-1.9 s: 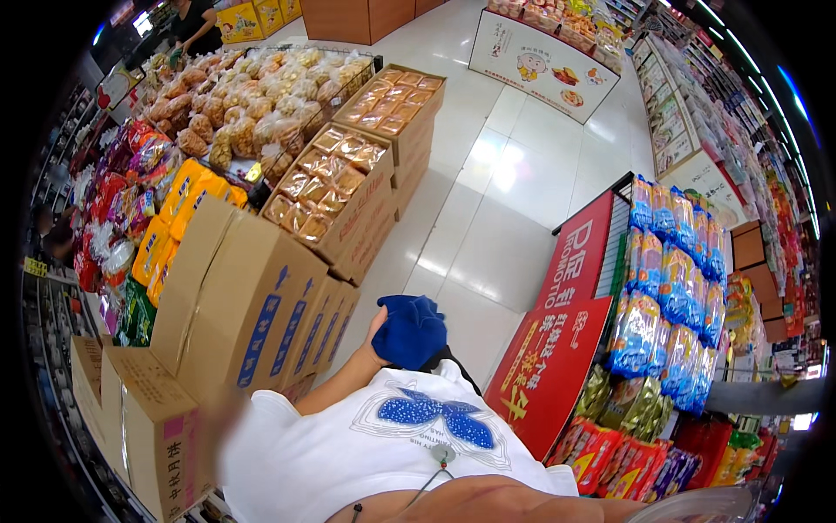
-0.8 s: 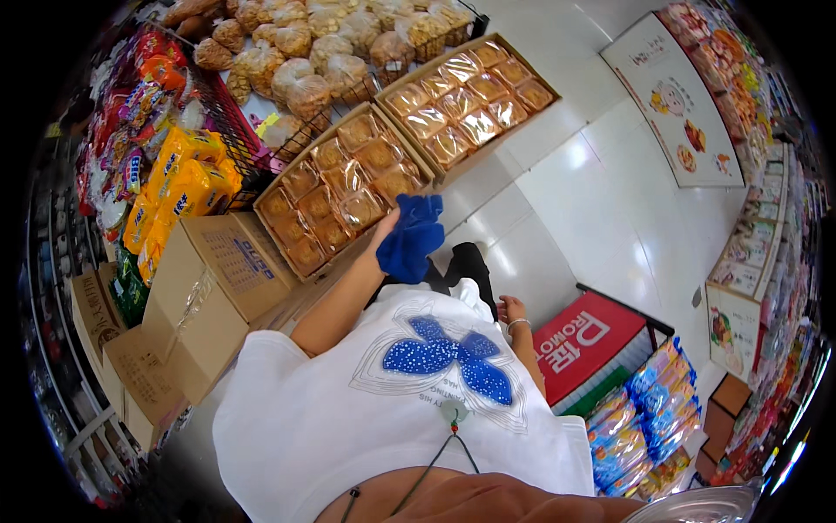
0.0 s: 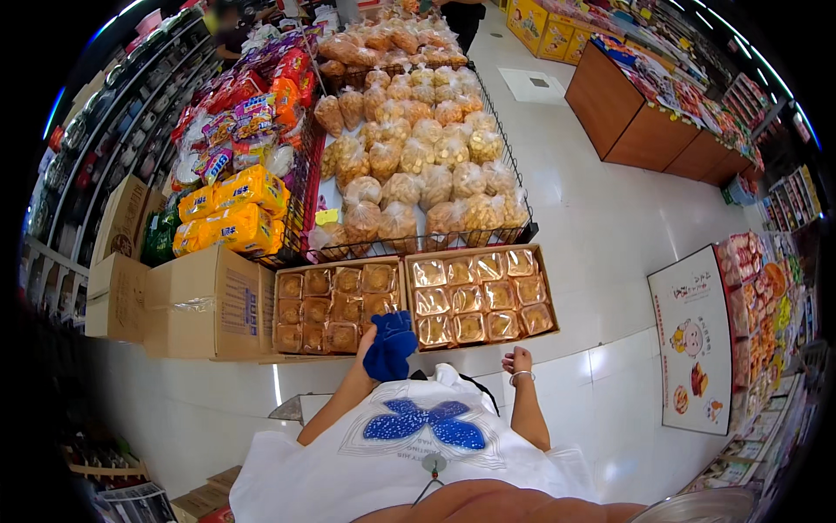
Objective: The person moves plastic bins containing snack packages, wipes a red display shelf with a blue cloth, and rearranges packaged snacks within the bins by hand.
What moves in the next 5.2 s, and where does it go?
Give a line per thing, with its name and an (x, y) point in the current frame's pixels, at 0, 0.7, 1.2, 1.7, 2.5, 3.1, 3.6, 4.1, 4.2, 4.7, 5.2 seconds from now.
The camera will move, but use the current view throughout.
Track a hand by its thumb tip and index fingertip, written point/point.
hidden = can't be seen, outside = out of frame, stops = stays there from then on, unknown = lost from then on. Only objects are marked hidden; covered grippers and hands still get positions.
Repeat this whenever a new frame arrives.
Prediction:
blue cloth: (391, 345) (390, 353) (394, 360) (402, 348) (547, 395) (609, 404) (669, 350) (689, 309) (696, 307) (718, 297) (714, 248)
left hand: (379, 321)/(400, 321) (369, 329)/(393, 324) (375, 337)/(397, 333) (394, 323)/(412, 326) (547, 394)/(547, 382) (627, 388)/(621, 396) (674, 330)/(680, 341) (691, 293)/(695, 305) (698, 294)/(702, 304) (719, 284)/(722, 293) (715, 236)/(714, 241)
right hand: (516, 346)/(513, 348) (507, 337)/(502, 342) (500, 336)/(493, 339) (497, 349)/(491, 355) (576, 396)/(540, 396) (604, 491)/(598, 486) (650, 432)/(645, 429) (684, 385)/(679, 383) (690, 379)/(686, 377) (730, 352)/(727, 350) (741, 325)/(738, 324)

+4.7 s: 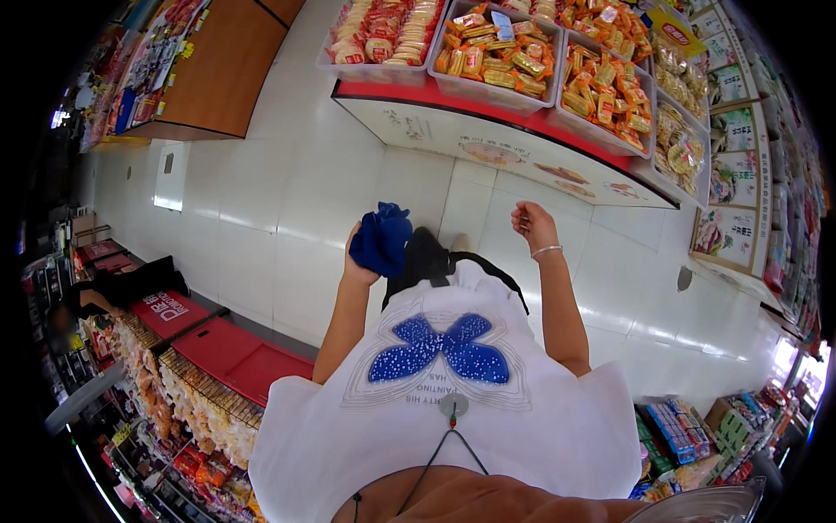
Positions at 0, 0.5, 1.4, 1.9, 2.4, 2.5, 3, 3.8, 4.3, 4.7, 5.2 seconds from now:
blue cloth: (381, 239) (333, 97) (383, 76) (379, 85) (446, 12) (441, 21) (472, 47) (484, 73) (554, 168) (492, 123) (475, 140)
clear plastic bin of orange-wrapped snacks with a label: (498, 55) (498, 55) (498, 55) (498, 55) (498, 55) (498, 55) (498, 55) (498, 55) (497, 59) (495, 64) (487, 80)
left hand: (360, 223)/(384, 212) (311, 101)/(326, 92) (383, 74)/(380, 78) (374, 79)/(379, 92) (438, 47)/(440, 30) (429, 58)/(434, 42) (453, 56)/(461, 56) (447, 81)/(467, 72) (459, 93)/(470, 87) (450, 90)/(456, 91) (444, 49)/(447, 47)
right hand: (528, 204)/(519, 207) (508, 120)/(501, 123) (505, 104)/(502, 108) (503, 106)/(499, 108) (509, 110)/(503, 111) (509, 110)/(503, 112) (468, 72)/(471, 71) (478, 113)/(477, 89) (568, 177)/(575, 183) (515, 114)/(513, 126) (496, 143)/(496, 144)

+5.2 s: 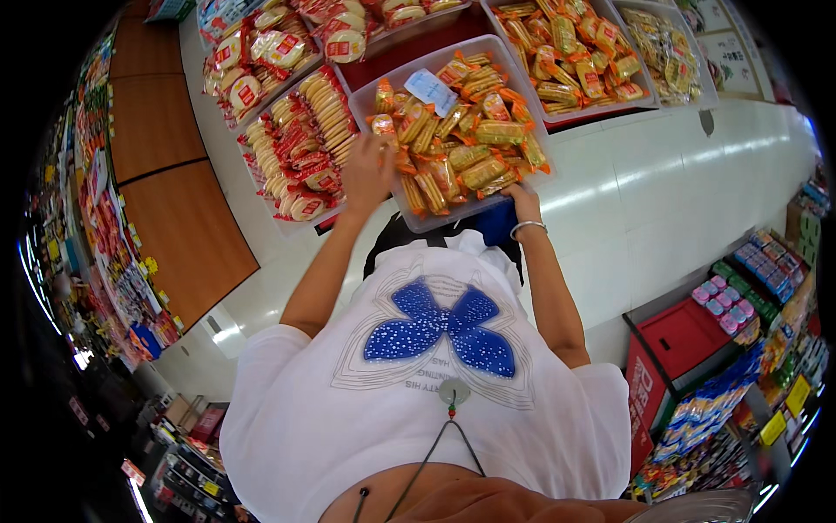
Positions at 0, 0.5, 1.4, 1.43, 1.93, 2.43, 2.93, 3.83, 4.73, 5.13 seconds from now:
blue cloth: (494, 222) (532, 245) (649, 72) (649, 72) (435, 112) (437, 51) (422, 133) (421, 135) (398, 90) (469, 71)
clear plastic bin of orange-wrapped snacks with a label: (452, 131) (480, 133) outside outside (613, 12) stops
small pale blue price tag: hidden hidden (494, 62) (494, 62) (494, 62) (494, 62) (489, 59) (465, 34) stops
left hand: (390, 147)/(390, 141) (349, 60)/(349, 50) (348, 139)/(340, 115) (350, 142)/(341, 118) (362, 157)/(345, 140) stops
right hand: (506, 189)/(504, 183) (550, 207)/(545, 196) (671, 52)/(654, 52) (671, 50)/(653, 51) (462, 161)/(447, 135) (438, 74)/(434, 56) (481, 85)/(494, 64) (437, 167)/(419, 156) (404, 110)/(387, 99) (483, 93)/(479, 73)

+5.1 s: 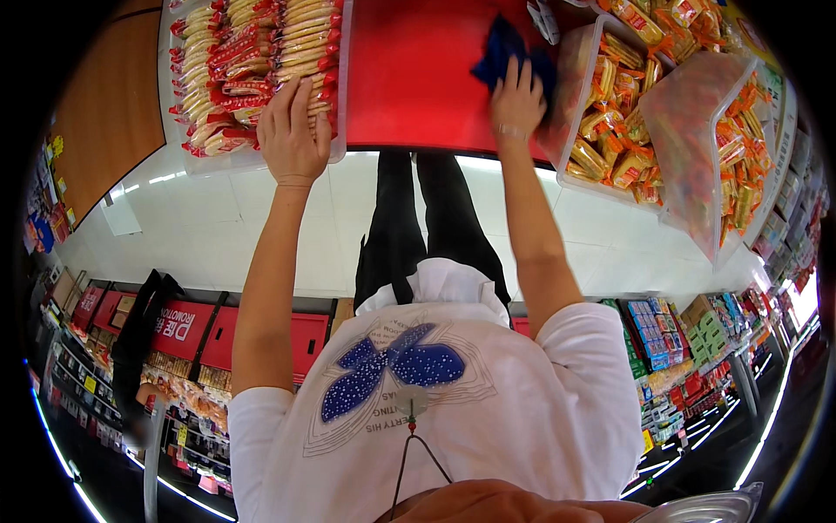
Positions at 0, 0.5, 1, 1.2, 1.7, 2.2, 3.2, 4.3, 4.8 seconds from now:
blue cloth: (512, 61) (511, 48) (397, 124) (509, 125) (459, 66) (404, 14) (495, 104) (408, 21) (415, 125)
right hand: (504, 84)/(518, 63) (507, 73)/(521, 50) (401, 149)/(392, 129) (504, 148)/(509, 123) (452, 81)/(445, 52) (390, 32)/(372, 17) (468, 123)/(474, 103) (391, 41)/(378, 18) (400, 148)/(396, 127)

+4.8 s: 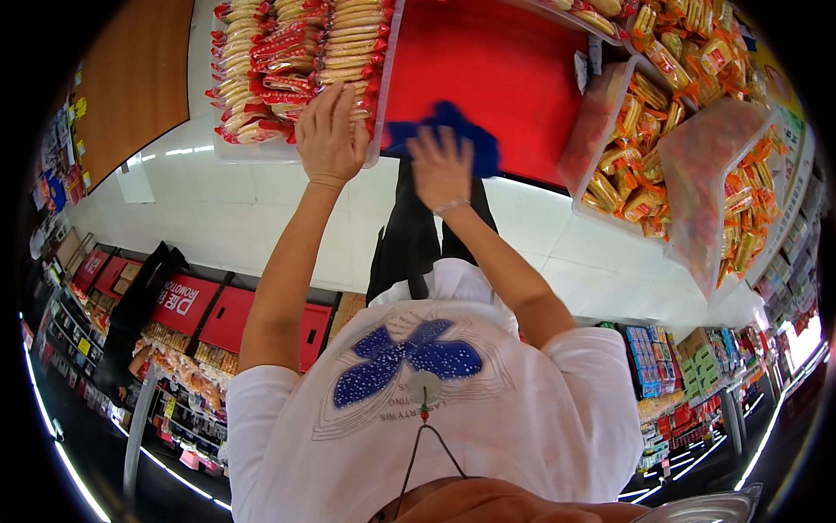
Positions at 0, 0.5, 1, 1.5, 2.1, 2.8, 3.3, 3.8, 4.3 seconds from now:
blue cloth: (444, 140) (464, 78) (506, 154) (534, 210) (687, 285) (699, 273) (612, 301) (608, 286) hidden
clear plastic bin of orange-wrapped snacks with a label: (722, 192) (722, 192) (722, 192) (722, 192) (716, 158) (713, 140) (634, 117) (467, 109) (456, 166)
left hand: (359, 118)/(351, 86) (358, 124)/(347, 92) (364, 116)/(352, 85) (358, 111)/(351, 84) (414, 154)/(409, 130) (588, 232)/(584, 181) (568, 262)/(576, 218) (377, 265)/(332, 174) (351, 301)/(328, 225)
right hand: (427, 159)/(425, 138) (452, 102)/(439, 78) (492, 167)/(490, 148) (599, 200)/(556, 178) (727, 278)/(714, 254) (726, 246)/(724, 234) (644, 272)/(652, 254) (652, 287)/(620, 243) (598, 245)/(589, 197)

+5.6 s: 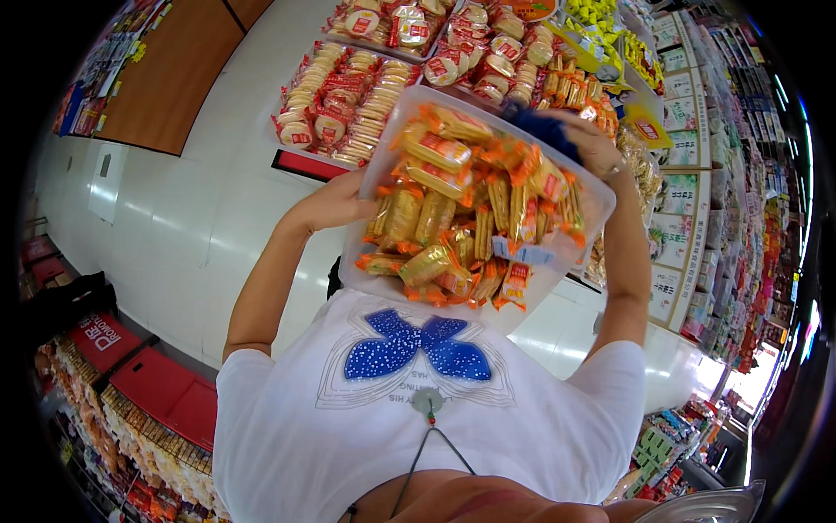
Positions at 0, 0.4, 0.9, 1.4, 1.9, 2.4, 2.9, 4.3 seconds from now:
blue cloth: (543, 129) (412, 91) (566, 54) (516, 274) (509, 304) (486, 276) (465, 240) (460, 253)
clear plastic bin of orange-wrapped snacks with a label: (473, 207) (462, 206) (458, 198) (406, 163) (453, 163) stops
left hand: (375, 211)/(397, 158) (387, 206)/(406, 165) (366, 199)/(376, 160) (338, 171)/(344, 144) (410, 138)/(412, 126) (401, 203)/(408, 183) (400, 201)/(402, 194) (372, 195)/(370, 198)
right hand: (565, 126)/(543, 111) (403, 83)/(382, 86) (596, 33)/(578, 27) (544, 256)/(536, 246) (534, 294)/(530, 283) (505, 253)/(496, 251) (490, 220)/(491, 229) (481, 228)/(470, 234)

